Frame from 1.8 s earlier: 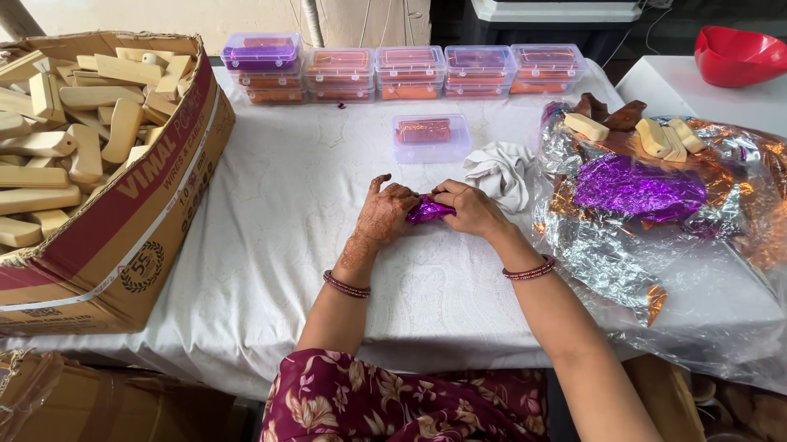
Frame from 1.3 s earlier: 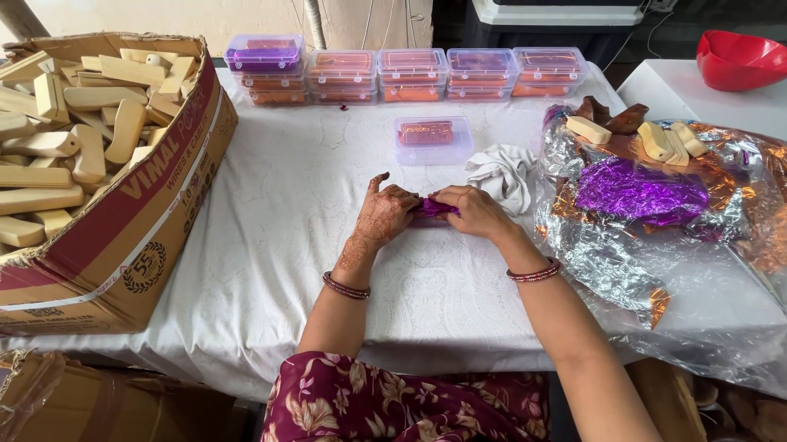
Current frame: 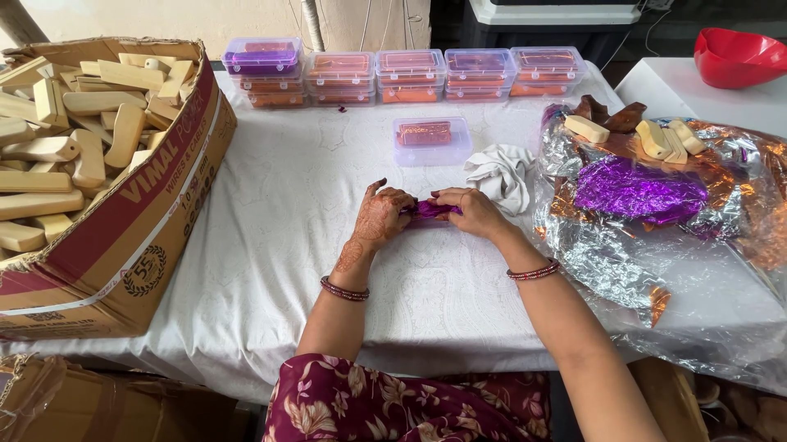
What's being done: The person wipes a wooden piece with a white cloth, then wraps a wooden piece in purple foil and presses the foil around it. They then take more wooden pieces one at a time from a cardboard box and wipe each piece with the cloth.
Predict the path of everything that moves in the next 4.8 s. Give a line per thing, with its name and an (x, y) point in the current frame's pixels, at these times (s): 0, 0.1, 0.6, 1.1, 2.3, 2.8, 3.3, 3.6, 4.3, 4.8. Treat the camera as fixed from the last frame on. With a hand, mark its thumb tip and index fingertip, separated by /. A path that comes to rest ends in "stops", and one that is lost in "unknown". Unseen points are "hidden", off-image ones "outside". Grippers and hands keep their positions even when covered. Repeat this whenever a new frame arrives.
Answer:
left hand: (407, 217)/(414, 206) (408, 215)/(414, 206) (413, 218)/(418, 195) (412, 215)/(417, 201) (414, 211)/(418, 206) (411, 210)/(416, 203) (410, 206)/(413, 200) (402, 199)/(407, 193) (409, 204)/(401, 183) (418, 214)/(420, 200)
right hand: (449, 215)/(430, 200) (447, 216)/(430, 201) (446, 214)/(431, 200) (437, 210)/(432, 201) (431, 209)/(429, 203) (434, 214)/(428, 202) (434, 212)/(426, 199) stops

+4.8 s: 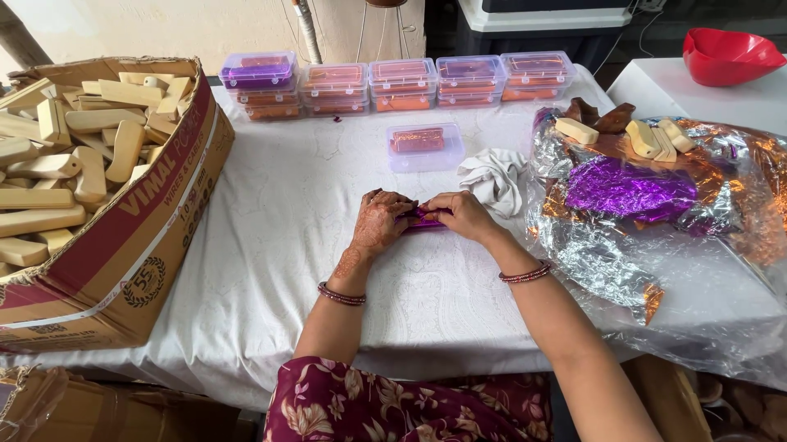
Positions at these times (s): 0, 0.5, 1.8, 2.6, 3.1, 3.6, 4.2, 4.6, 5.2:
purple foil-wrapped wooden piece: (422, 220) (421, 216) (423, 183) (446, 108) (425, 119) (426, 134) (406, 141) (414, 152) (411, 143)
clear plastic lidded box: (424, 146) (424, 146) (424, 146) (424, 146) (426, 155) (417, 151) (417, 151) (419, 143) (410, 139)
left hand: (413, 221)/(414, 207) (409, 220)/(415, 205) (389, 150)/(385, 164) (403, 171)/(407, 163) (417, 178)/(411, 137) (403, 153)/(402, 132) (385, 135)/(378, 111) (396, 144)/(389, 120) (405, 155)/(397, 153)
right hand: (434, 216)/(423, 207) (431, 214)/(421, 209) (436, 197)/(440, 182) (457, 134)/(471, 113) (443, 141)/(449, 119) (446, 151)/(448, 131) (437, 151)/(433, 139) (434, 161)/(429, 146) (433, 159)/(433, 151)

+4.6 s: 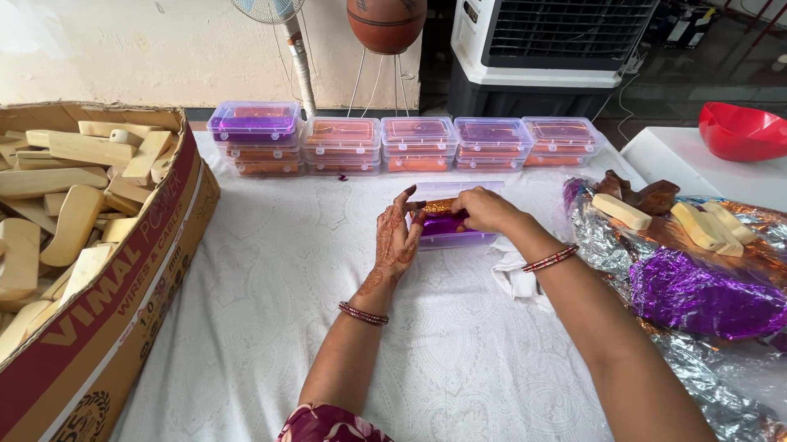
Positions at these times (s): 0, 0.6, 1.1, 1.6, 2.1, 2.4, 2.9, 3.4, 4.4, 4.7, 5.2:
purple foil-wrapped wooden piece: (443, 225) (445, 219) (445, 219) (360, 138) (326, 133) (327, 154) stops
clear plastic lidded box: (453, 219) (446, 217) (452, 213) (367, 133) (335, 127) (328, 147) stops
white wiping cloth: (518, 275) (518, 275) (518, 275) (518, 275) (518, 275) (504, 278) (485, 282) (523, 260) stops
left hand: (420, 214)/(413, 187) (428, 224)/(418, 221) (447, 254)/(434, 223) (472, 330)/(464, 316) (479, 317)/(491, 292) (467, 346)/(460, 330) (341, 295)/(334, 281) outside outside outside (12, 365)/(20, 324)
right hand: (459, 230)/(452, 213) (461, 231)/(461, 222) (478, 230)/(471, 228) (398, 146)/(393, 143) (359, 131)/(353, 129) (380, 228)/(380, 210) (469, 284)/(468, 252) (492, 282)/(500, 266) (497, 283)/(503, 261) stops

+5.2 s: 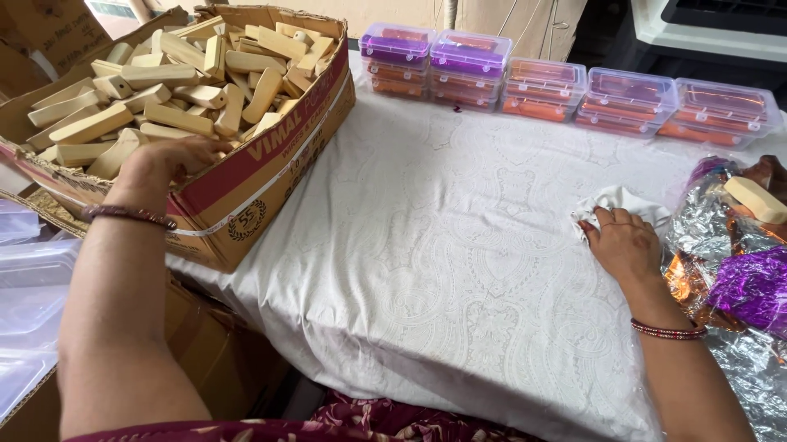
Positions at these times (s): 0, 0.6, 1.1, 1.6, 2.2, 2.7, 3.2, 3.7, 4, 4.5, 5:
pale wooden piece with brown mark: hidden hidden hidden hidden (230, 113) (310, 88) (484, 207) stops
pale curved wooden piece: hidden hidden hidden hidden hidden hidden hidden hidden hidden (311, 77) (430, 194)
left hand: (226, 166)/(232, 145) (211, 143)/(232, 143) (212, 64)/(209, 76) (234, 160)/(232, 147) (233, 83)/(227, 64) (319, 98)/(304, 76) (377, 99)/(340, 58) (213, 155)/(205, 160) (203, 161)/(208, 172) (321, 99)/(319, 78) (379, 80)/(365, 73)

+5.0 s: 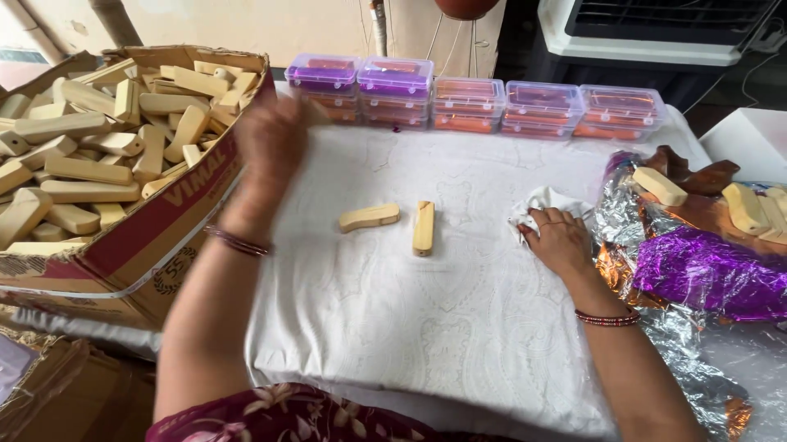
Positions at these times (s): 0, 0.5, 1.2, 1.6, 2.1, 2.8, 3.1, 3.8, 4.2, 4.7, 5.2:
white wiping cloth: (550, 210) (520, 221) (460, 199) (493, 220) (503, 151) (485, 208) (465, 193) (461, 204) (488, 197) (464, 198) (443, 189)
pale curved wooden piece: (369, 217) (387, 217) (435, 207) (459, 202) (499, 223) (461, 205) (450, 199) (466, 213) (476, 222) (459, 223) (466, 214)
left hand: (301, 116)/(287, 111) (384, 230)/(382, 198) (442, 190)/(457, 181) (454, 198)/(458, 182) (492, 227)/(493, 207) (452, 202)/(453, 193) (442, 205)/(446, 195) (461, 201)/(474, 197) (472, 210)/(476, 196) (458, 204)/(469, 206) (441, 192)/(455, 185)
right hand: (523, 226)/(533, 209) (509, 213)/(504, 206) (452, 231)/(447, 212) (513, 244)/(501, 236) (527, 146)/(530, 131) (506, 204)/(508, 189) (488, 207)/(483, 186) (463, 213)/(462, 194) (496, 192)/(501, 180) (466, 201)/(467, 193) (442, 212)/(447, 187)

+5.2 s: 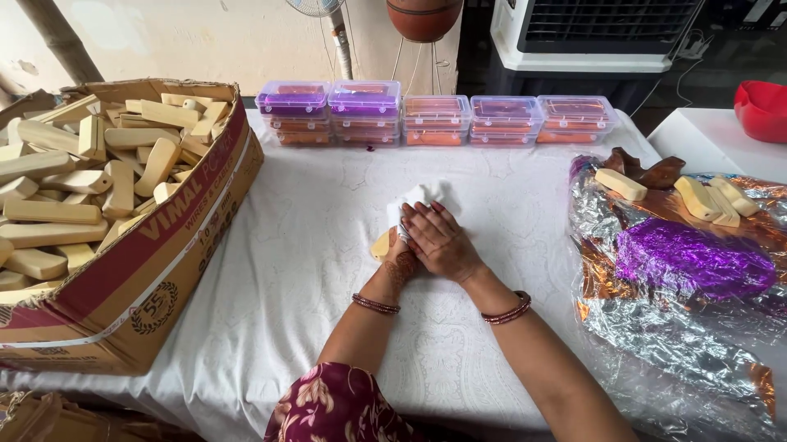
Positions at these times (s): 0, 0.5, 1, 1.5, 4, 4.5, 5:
white wiping cloth: (416, 205) (473, 197) (462, 202) (443, 209) (458, 222) (474, 224) (471, 200)
pale curved wooden piece: (440, 228) (446, 218) (442, 221) (433, 241) (453, 212) (474, 198) (451, 228)
left hand: (413, 208)/(426, 200) (439, 219)/(444, 210) (443, 216)/(447, 216) (433, 215)/(448, 216) unknown
right hand: (416, 228)/(418, 202) (477, 197)/(479, 188) (467, 203)/(468, 188) (438, 215)/(437, 200) (446, 213)/(462, 200) (480, 201)/(482, 190) (465, 207)/(472, 185)

